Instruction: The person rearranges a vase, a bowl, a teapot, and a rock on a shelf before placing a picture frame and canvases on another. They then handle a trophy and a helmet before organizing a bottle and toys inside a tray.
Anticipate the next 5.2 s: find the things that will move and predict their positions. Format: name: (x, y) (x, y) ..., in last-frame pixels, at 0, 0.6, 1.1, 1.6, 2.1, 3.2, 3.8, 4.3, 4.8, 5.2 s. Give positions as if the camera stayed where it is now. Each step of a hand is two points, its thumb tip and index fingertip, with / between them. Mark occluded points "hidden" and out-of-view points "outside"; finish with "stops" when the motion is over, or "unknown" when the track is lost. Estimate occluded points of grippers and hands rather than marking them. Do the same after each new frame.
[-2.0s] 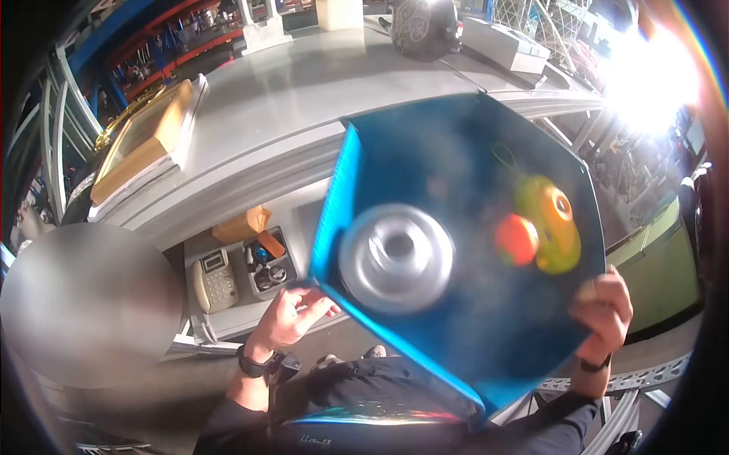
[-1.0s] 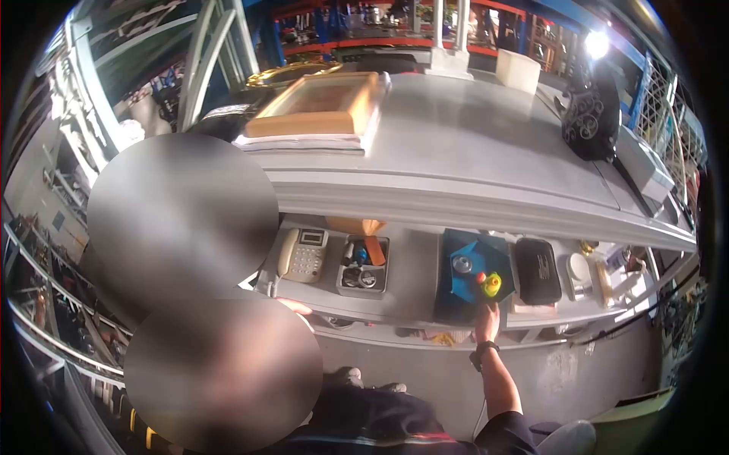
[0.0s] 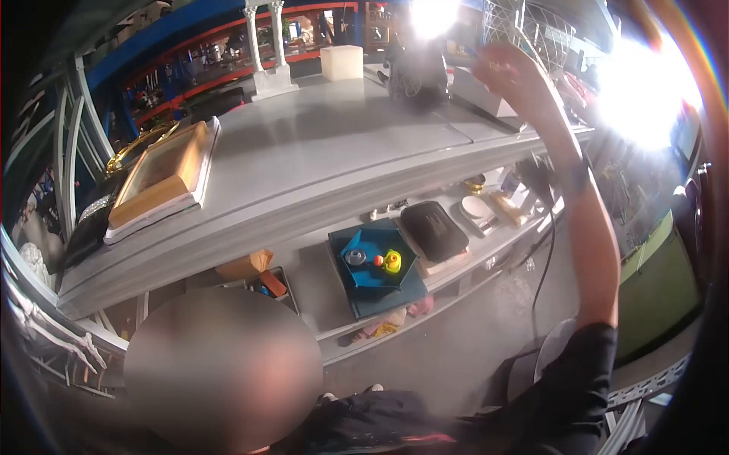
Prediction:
black vase with silver scroll pattern: (418, 73) (419, 83) (481, 117) (416, 350) (352, 350) (318, 284) (318, 287) (358, 348) (376, 360) (330, 358)
left hand: (296, 359)/(295, 348) (288, 393)/(285, 382) (313, 368)/(317, 357) (372, 368)/(354, 314) (356, 341)/(337, 339) (315, 267)/(312, 261) (309, 268)/(302, 273) (364, 326)/(358, 325) (373, 378)/(355, 334) (301, 330)/(291, 324)
right hand: (472, 67)/(478, 55) (417, 67)/(427, 56) (444, 108)/(458, 92) (426, 361)/(436, 317) (353, 368)/(361, 338) (464, 370)/(463, 367) (448, 362)/(447, 358) (383, 376)/(390, 327) (410, 384)/(403, 340) (444, 370)/(445, 323)

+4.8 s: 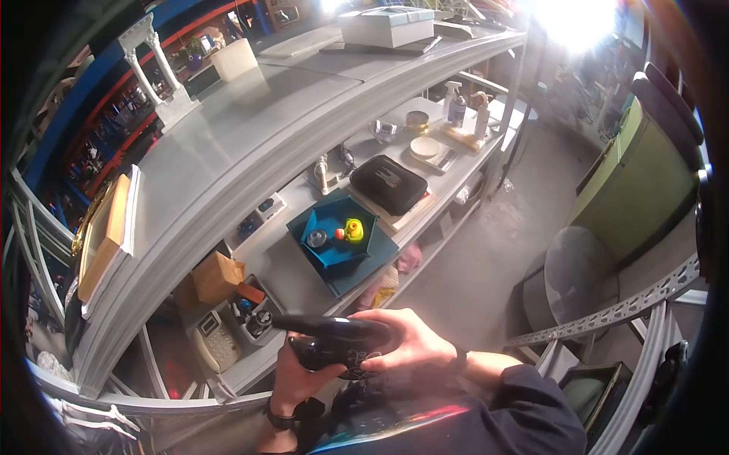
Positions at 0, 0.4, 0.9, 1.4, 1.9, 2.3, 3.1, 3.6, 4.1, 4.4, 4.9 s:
blue hexagonal tray: (339, 234) (339, 234) (339, 234) (339, 234) (339, 234) (336, 234) (364, 247) (400, 276) (376, 276) (369, 278) (311, 135)
small glass teapot with silver lid: (317, 239) (317, 239) (317, 239) (317, 239) (317, 239) (317, 239) (332, 258) (363, 303) (344, 299) (334, 302) (254, 149)
yellow toy camera with orange ball: (353, 231) (353, 231) (353, 231) (353, 231) (353, 231) (353, 231) (385, 242) (433, 261) (415, 257) (414, 255) (360, 105)
black vase with silver scroll pattern: (345, 341) (291, 354) (166, 105) (175, 110) (172, 126) (172, 119) stops
left hand: (340, 363)/(310, 323) (237, 338)/(231, 334) (122, 97)/(122, 108) (142, 103)/(138, 120) (120, 106)/(122, 122) (310, 417)/(309, 411) (343, 343)/(344, 339) (339, 335)/(325, 303) (317, 330)/(297, 319) (303, 332)/(284, 329) (200, 202)/(189, 197)
right hand: (369, 364)/(355, 317) (390, 345)/(372, 293) (410, 319)/(405, 314) (430, 318)/(426, 316) (386, 278)/(387, 276) (360, 242)/(372, 243) (415, 261)/(408, 258) (483, 281)/(472, 272) (479, 277)/(471, 261) (496, 271)/(477, 247) (446, 139)/(426, 94)

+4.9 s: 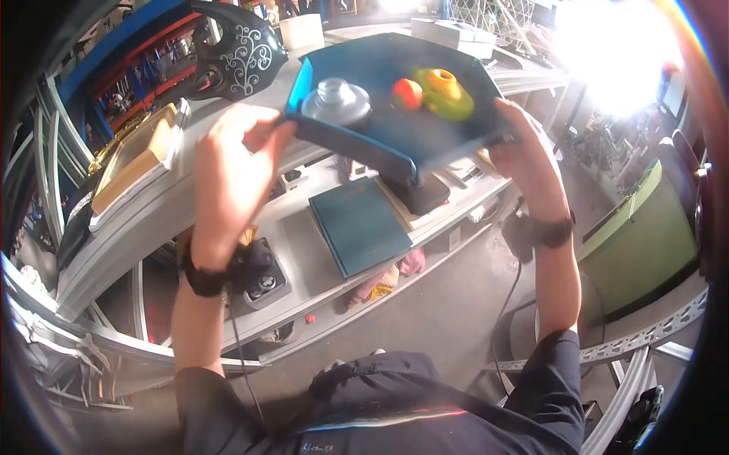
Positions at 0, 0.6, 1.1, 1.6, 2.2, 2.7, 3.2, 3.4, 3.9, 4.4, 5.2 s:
blue hexagonal tray: (396, 105) (367, 88) (370, 93) (372, 194) (370, 270) (349, 264) (356, 275) (356, 276) (366, 283) (354, 281) (369, 278)
small glass teapot with silver lid: (335, 105) (308, 87) (309, 94) (315, 200) (326, 289) (321, 287) (331, 295) (329, 295) (336, 297) (351, 277) (355, 290)
yellow toy camera with orange ball: (442, 93) (393, 78) (408, 90) (429, 207) (399, 303) (390, 294) (393, 299) (388, 278) (399, 268) stops
left hand: (285, 129)/(274, 121) (313, 111)/(286, 126) (341, 150)/(327, 158) (275, 294)/(312, 240) (321, 311)/(334, 291) (321, 315)/(324, 289) (331, 317)/(329, 286) (329, 318)/(335, 289) (340, 319)/(338, 290) (336, 317)/(339, 287) (331, 306)/(343, 282)
right hand: (498, 141)/(490, 102) (464, 90)/(456, 94) (474, 117)/(474, 96) (480, 256)/(491, 199) (444, 284)/(441, 269) (414, 278)/(417, 257) (405, 327)/(388, 276) (400, 301)/(384, 259) (359, 316)/(333, 285) (368, 296)/(344, 260) (398, 274)/(387, 232)

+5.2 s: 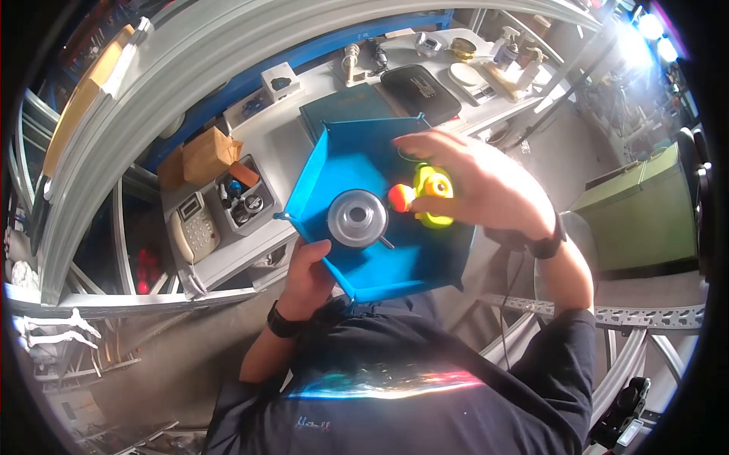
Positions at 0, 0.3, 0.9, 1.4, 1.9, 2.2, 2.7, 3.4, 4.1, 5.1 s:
blue hexagonal tray: (382, 208) (368, 205) (372, 201) (373, 200) (372, 191) (374, 190) (430, 103) outside stops
small glass teapot with silver lid: (357, 218) (343, 218) (346, 220) (346, 219) (341, 208) (345, 214) (411, 96) outside outside outside
yellow toy camera with orange ball: (432, 196) (416, 189) (422, 190) (423, 185) (424, 168) (440, 166) (536, 84) outside outside outside
left hand: (326, 242)/(341, 207) (310, 244)/(328, 212) (296, 261)/(305, 214) (299, 265)/(306, 215) (279, 248)/(303, 206) (240, 249)/(279, 212) (250, 231)/(296, 214) (250, 246)/(281, 235) (251, 241)/(281, 234) (234, 277)/(249, 237)
right hand: (420, 202)/(408, 143) (442, 221)/(433, 186) (463, 213)/(455, 186) (462, 233)/(449, 205) (471, 233)/(444, 214) (488, 245)/(466, 208) (539, 219)/(557, 183) outside outside outside

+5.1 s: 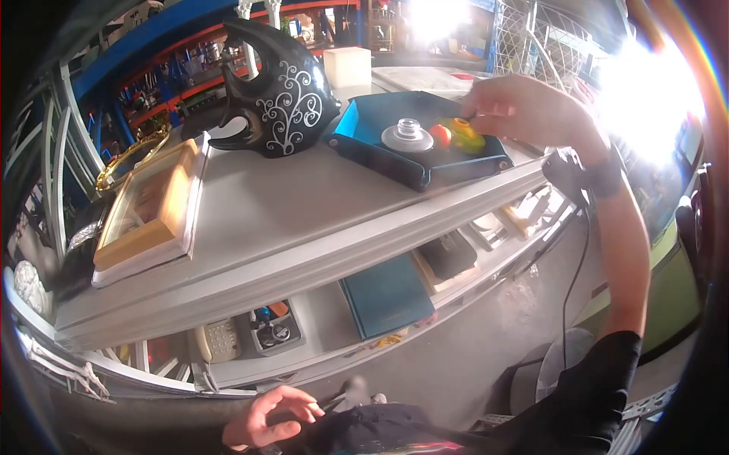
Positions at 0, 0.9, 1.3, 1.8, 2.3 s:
small glass teapot with silver lid: (407, 139) (395, 120) (413, 124) (406, 128) (393, 116)
yellow toy camera with orange ball: (460, 135) (461, 139) (461, 139) (463, 75) (451, 116)
left hand: (299, 426)/(308, 398) (398, 403)/(405, 356) (446, 200)/(433, 142) (415, 147)/(402, 114) (393, 134)/(391, 97)
right hand: (477, 118)/(470, 107) (411, 137)/(388, 112) (466, 134)/(441, 107) (469, 96)/(447, 63) (466, 136)/(441, 107)

